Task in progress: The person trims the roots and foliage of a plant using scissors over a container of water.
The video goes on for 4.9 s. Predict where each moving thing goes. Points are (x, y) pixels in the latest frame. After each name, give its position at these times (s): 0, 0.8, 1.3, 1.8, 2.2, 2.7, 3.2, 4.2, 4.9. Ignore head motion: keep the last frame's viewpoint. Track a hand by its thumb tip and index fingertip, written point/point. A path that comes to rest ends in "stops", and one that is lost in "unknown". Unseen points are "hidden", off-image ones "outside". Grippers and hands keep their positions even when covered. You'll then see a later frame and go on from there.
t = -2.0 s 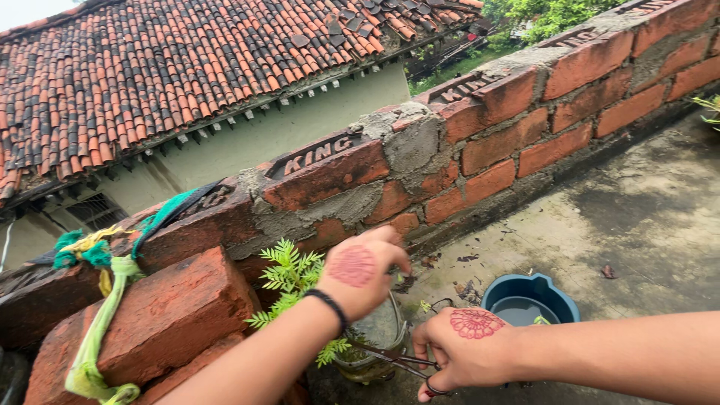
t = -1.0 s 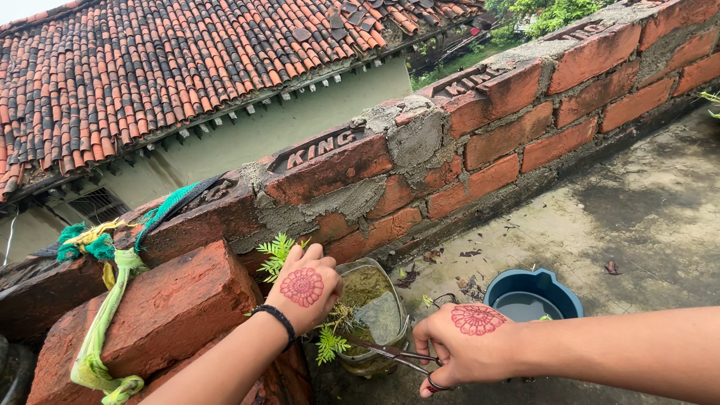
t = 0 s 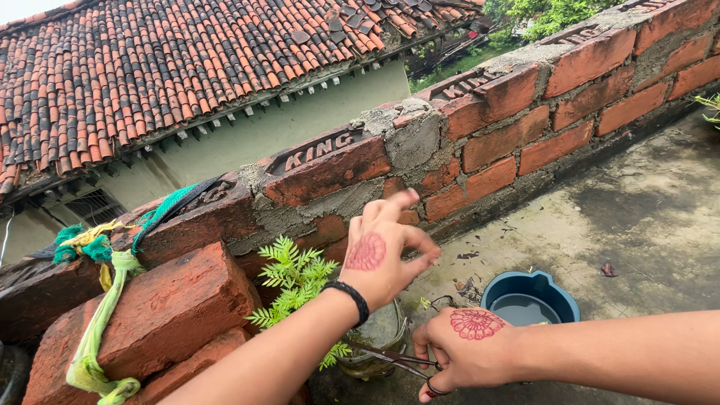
metal scissors: (395, 360) (392, 364) (396, 335) (395, 336) (398, 338) (399, 338) (400, 345) (400, 343) (394, 334)
small green leafy plant: (296, 286) (296, 286) (302, 290) (308, 296) (306, 295) (304, 296) (294, 282) (301, 285) (306, 281)
left hand: (439, 256)/(426, 258) (407, 295)/(398, 233) (314, 317)/(297, 318) (333, 299)/(307, 288) (329, 304)/(303, 298) (329, 302)/(317, 307) (442, 253)/(431, 244) (326, 308)/(316, 309) (331, 299)/(316, 302)
right hand: (428, 404)/(434, 365) outside/(425, 363) (431, 382)/(438, 344) (430, 384)/(437, 347) (435, 385)/(442, 347) (436, 384)/(441, 347) (437, 393)/(442, 353) (436, 390)/(441, 350) (430, 383)/(436, 342)

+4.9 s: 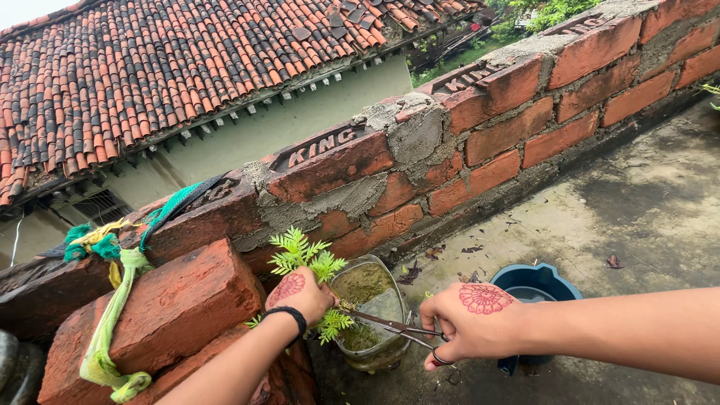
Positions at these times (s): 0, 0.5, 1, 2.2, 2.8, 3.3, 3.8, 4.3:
metal scissors: (397, 327) (400, 336) (407, 335) (397, 333) (397, 336) (403, 333) (412, 312) (376, 312)
small green leafy plant: (308, 276) (294, 278) (299, 274) (297, 278) (300, 278) (313, 281) (313, 281) (310, 302)
left hand: (334, 294)/(319, 297) (430, 241)/(414, 249) (340, 304)/(335, 302) (326, 303)/(323, 307) (336, 301)/(332, 303) (481, 217)/(461, 199) (347, 237)/(347, 235) (315, 279)/(311, 268)
right hand: (433, 374)/(439, 335) (439, 383)/(443, 344) (443, 381)/(450, 343) (429, 380)/(438, 342) (431, 383)/(438, 344) (434, 379)/(440, 339) (429, 355)/(441, 320) (392, 351)/(413, 326)

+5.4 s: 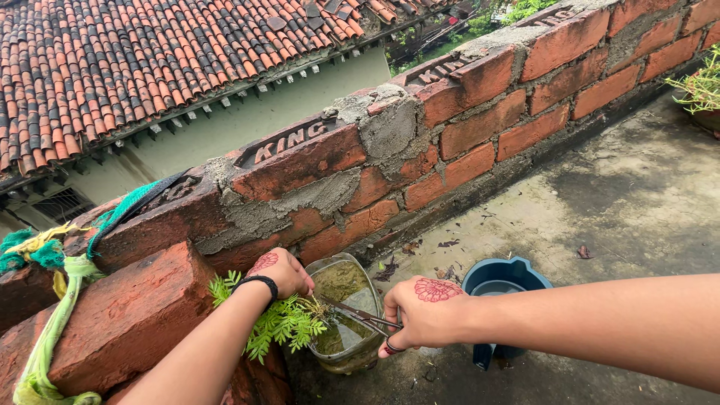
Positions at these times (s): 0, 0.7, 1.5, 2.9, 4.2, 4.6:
metal scissors: (360, 316) (366, 312) (375, 328) (351, 326) (383, 348) (383, 354)
small green leafy plant: (276, 315) (280, 307) (271, 286) (282, 279) (262, 290) (262, 290)
left hand: (309, 292)/(309, 287) (316, 265)/(319, 262) (374, 245)/(372, 204) (295, 323)/(278, 310) (382, 225)/(367, 168) (418, 242)/(400, 207)
right hand: (384, 361)/(405, 329) (391, 359)/(413, 327) (401, 373)/(418, 337) (361, 355)/(382, 340) (405, 385)/(419, 363) (407, 390)/(423, 368)

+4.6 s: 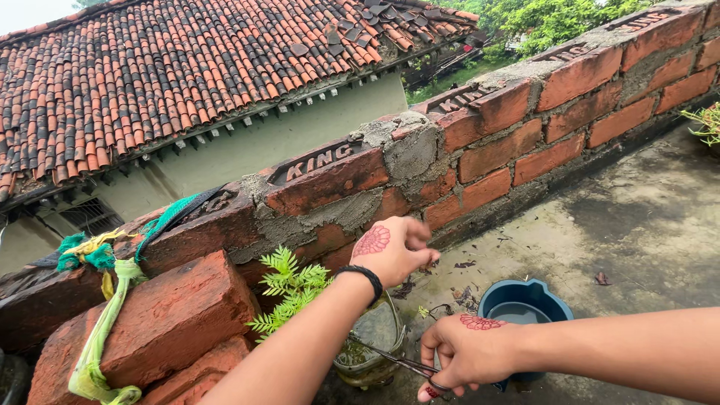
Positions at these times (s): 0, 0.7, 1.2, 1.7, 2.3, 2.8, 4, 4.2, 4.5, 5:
metal scissors: (403, 362) (394, 362) (387, 336) (386, 332) (388, 332) (386, 332) (402, 333) (392, 337) (377, 341) (391, 325)
small green leafy plant: (292, 290) (292, 290) (311, 288) (309, 281) (309, 280) (309, 282) (309, 306) (309, 306) (309, 306) (314, 293)
left hand: (438, 258)/(421, 224) (392, 273)/(381, 260) (320, 335)/(313, 336) (315, 315)/(311, 320) (321, 322)/(316, 325) (329, 329)/(319, 328) (312, 248)/(318, 241) (306, 265)/(290, 258) (310, 253)/(288, 260) (341, 347)/(317, 308)
right hand: (426, 398)/(441, 378) (413, 398)/(427, 376) (405, 369)/(418, 352) (403, 363)/(416, 348) (404, 363)/(418, 348) (405, 364)/(417, 348) (423, 368)/(437, 352) (410, 370)/(423, 355) (390, 375)/(406, 357) (407, 359)/(421, 340)

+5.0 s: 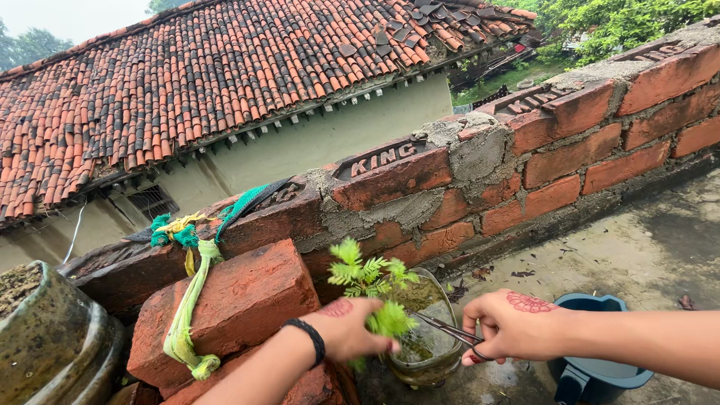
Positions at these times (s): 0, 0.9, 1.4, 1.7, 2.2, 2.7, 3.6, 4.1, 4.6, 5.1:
metal scissors: (448, 328) (423, 330) (428, 327) (430, 328) (440, 344) (437, 353) (428, 359) (433, 323) (450, 330) (438, 351)
small green leafy plant: (371, 290) (371, 306) (382, 290) (377, 290) (374, 296) (374, 296) (364, 308) (374, 301) (377, 281) (393, 277)
left hand: (398, 346)/(370, 305) (374, 322)/(371, 318) (377, 305)/(372, 297) (376, 309)/(373, 311) (353, 248)/(353, 263) (496, 255)/(468, 197) (364, 257)/(332, 239) (384, 326)/(338, 258) (379, 284)/(337, 251) (400, 272)/(375, 254)
right hand: (466, 365)/(479, 347) (426, 359)/(444, 341) (436, 358)/(451, 341) (439, 359)/(455, 345) (450, 380)/(467, 362) (463, 387)/(467, 368) (453, 397)/(453, 362) (451, 362)/(464, 334) (482, 373)/(491, 341) (457, 388)/(460, 352)

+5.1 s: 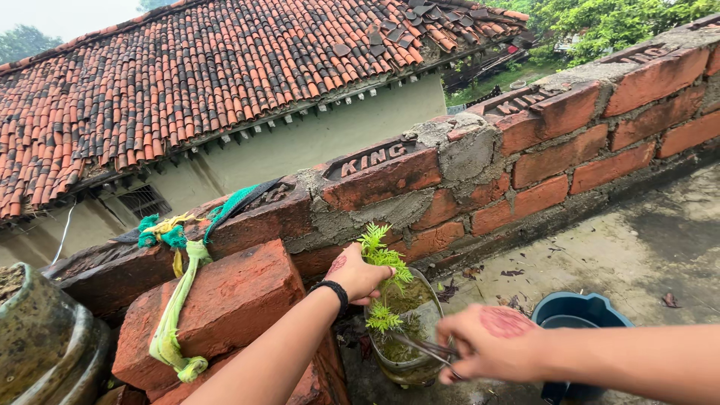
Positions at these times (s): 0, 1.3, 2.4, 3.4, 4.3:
metal scissors: (428, 349) (413, 320) (425, 333) (417, 322) (423, 320)
small green leafy plant: (382, 276) (366, 272) (347, 267) (356, 278) (357, 278)
left hand: (390, 270)/(365, 252) (374, 324)/(365, 328) (449, 273)/(436, 267) (382, 345)/(366, 328) (412, 348)/(410, 353)
right hand: (445, 385)/(449, 350) (433, 351)/(445, 337) (442, 368)/(449, 339) (437, 353)/(442, 325) (443, 351)/(449, 325)

